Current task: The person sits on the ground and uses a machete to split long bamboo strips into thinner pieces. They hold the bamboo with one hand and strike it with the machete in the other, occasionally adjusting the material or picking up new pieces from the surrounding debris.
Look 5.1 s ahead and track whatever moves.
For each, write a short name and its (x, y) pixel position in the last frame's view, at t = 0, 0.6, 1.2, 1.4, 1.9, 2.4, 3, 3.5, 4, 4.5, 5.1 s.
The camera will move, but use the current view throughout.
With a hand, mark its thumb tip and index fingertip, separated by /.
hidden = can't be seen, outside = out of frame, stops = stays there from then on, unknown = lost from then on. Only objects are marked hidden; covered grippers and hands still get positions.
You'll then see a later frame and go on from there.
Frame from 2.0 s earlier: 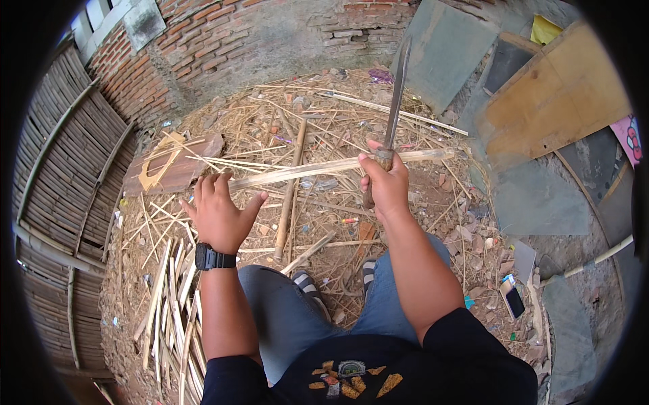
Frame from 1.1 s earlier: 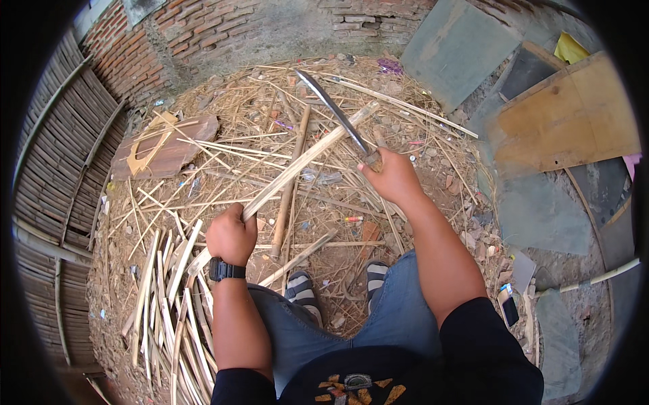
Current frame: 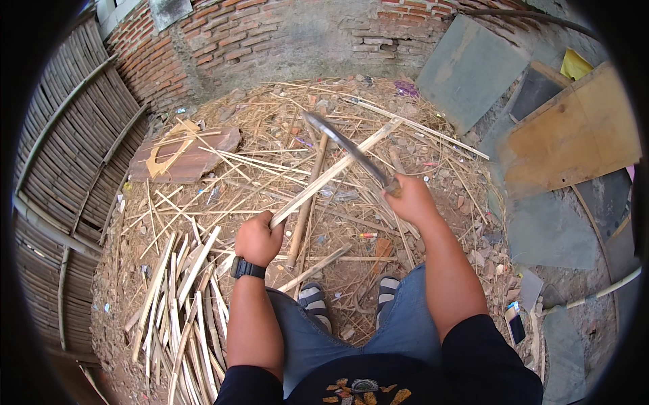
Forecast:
machete with wooden handle: (355, 152) (372, 141) (320, 195) (318, 194) (320, 197) (326, 189) (363, 144) (370, 141) (344, 160) (322, 193) (320, 196)
long pale bamboo strip: (312, 188) (320, 182) (323, 178) (319, 174) (327, 180) (326, 178) (319, 181) (324, 181) stops
left hand: (282, 222)/(270, 228) (292, 219)/(279, 228) (294, 218)/(280, 227) (291, 219)/(278, 228) (297, 221)/(279, 233) (300, 220)/(282, 232) (296, 220)/(278, 231) (303, 225)/(282, 234) (309, 227)/(288, 235) stops
right hand: (386, 194)/(390, 186) (387, 192)/(396, 183) (361, 226)/(367, 207) (364, 225)/(367, 206) (366, 220)/(369, 208) (367, 218)/(371, 202) (380, 194)/(387, 183) (382, 190)/(390, 183) (376, 201)/(381, 192) (365, 218)/(367, 204) (363, 219)/(364, 206)

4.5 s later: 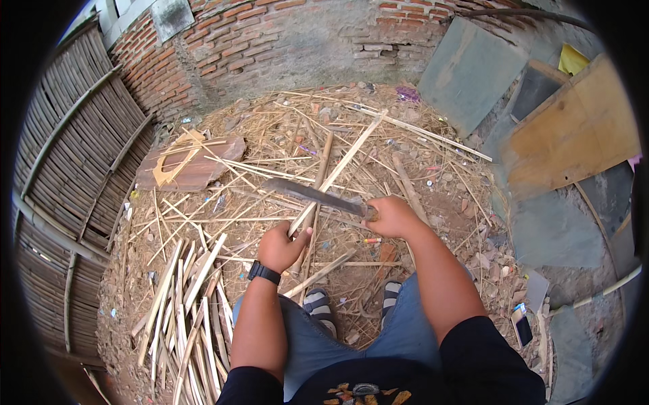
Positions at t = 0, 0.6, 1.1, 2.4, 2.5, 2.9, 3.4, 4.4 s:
machete with wooden handle: (324, 198) (323, 201) (313, 212) (332, 185) (331, 184) (327, 190) (322, 198) hidden
right hand: (367, 222)/(369, 209) (365, 223)/(366, 211) (358, 232)/(358, 218) (366, 221)/(370, 203) (366, 221)/(370, 202) (362, 224)/(366, 206) (356, 232)/(360, 213) unknown

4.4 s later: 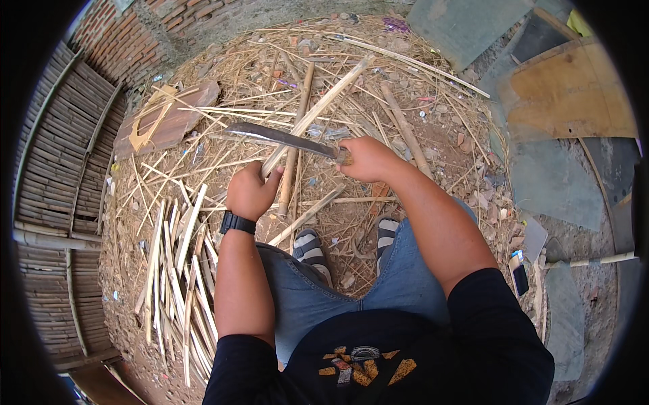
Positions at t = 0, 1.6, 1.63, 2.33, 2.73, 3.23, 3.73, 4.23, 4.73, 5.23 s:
machete with wooden handle: hidden (295, 149) (295, 148) (309, 130) (303, 142) (303, 143) (307, 139) (312, 128) (300, 140) (300, 143)

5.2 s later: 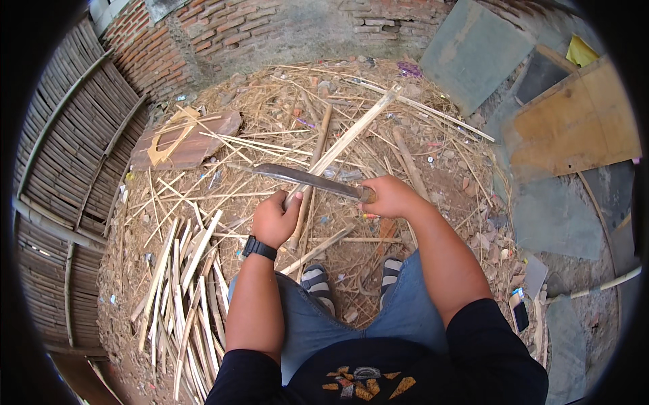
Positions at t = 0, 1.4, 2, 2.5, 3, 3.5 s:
machete with wooden handle: (318, 182) (318, 193) (316, 196) (317, 190) (330, 161) (342, 140)
long pale bamboo strip: (329, 157) (333, 165) (332, 173) (333, 166) (331, 159) (324, 162)
left hand: (300, 195)/(287, 208) (301, 199)/(288, 207) (301, 203)/(291, 207) (303, 199)/(288, 211) (312, 203)/(291, 207) (304, 200)/(285, 210)
right hand: (361, 209)/(360, 194) (363, 215)/(358, 197) (359, 217)/(358, 198) (364, 213)/(364, 195) (367, 196)/(370, 181) (371, 183)/(378, 169)

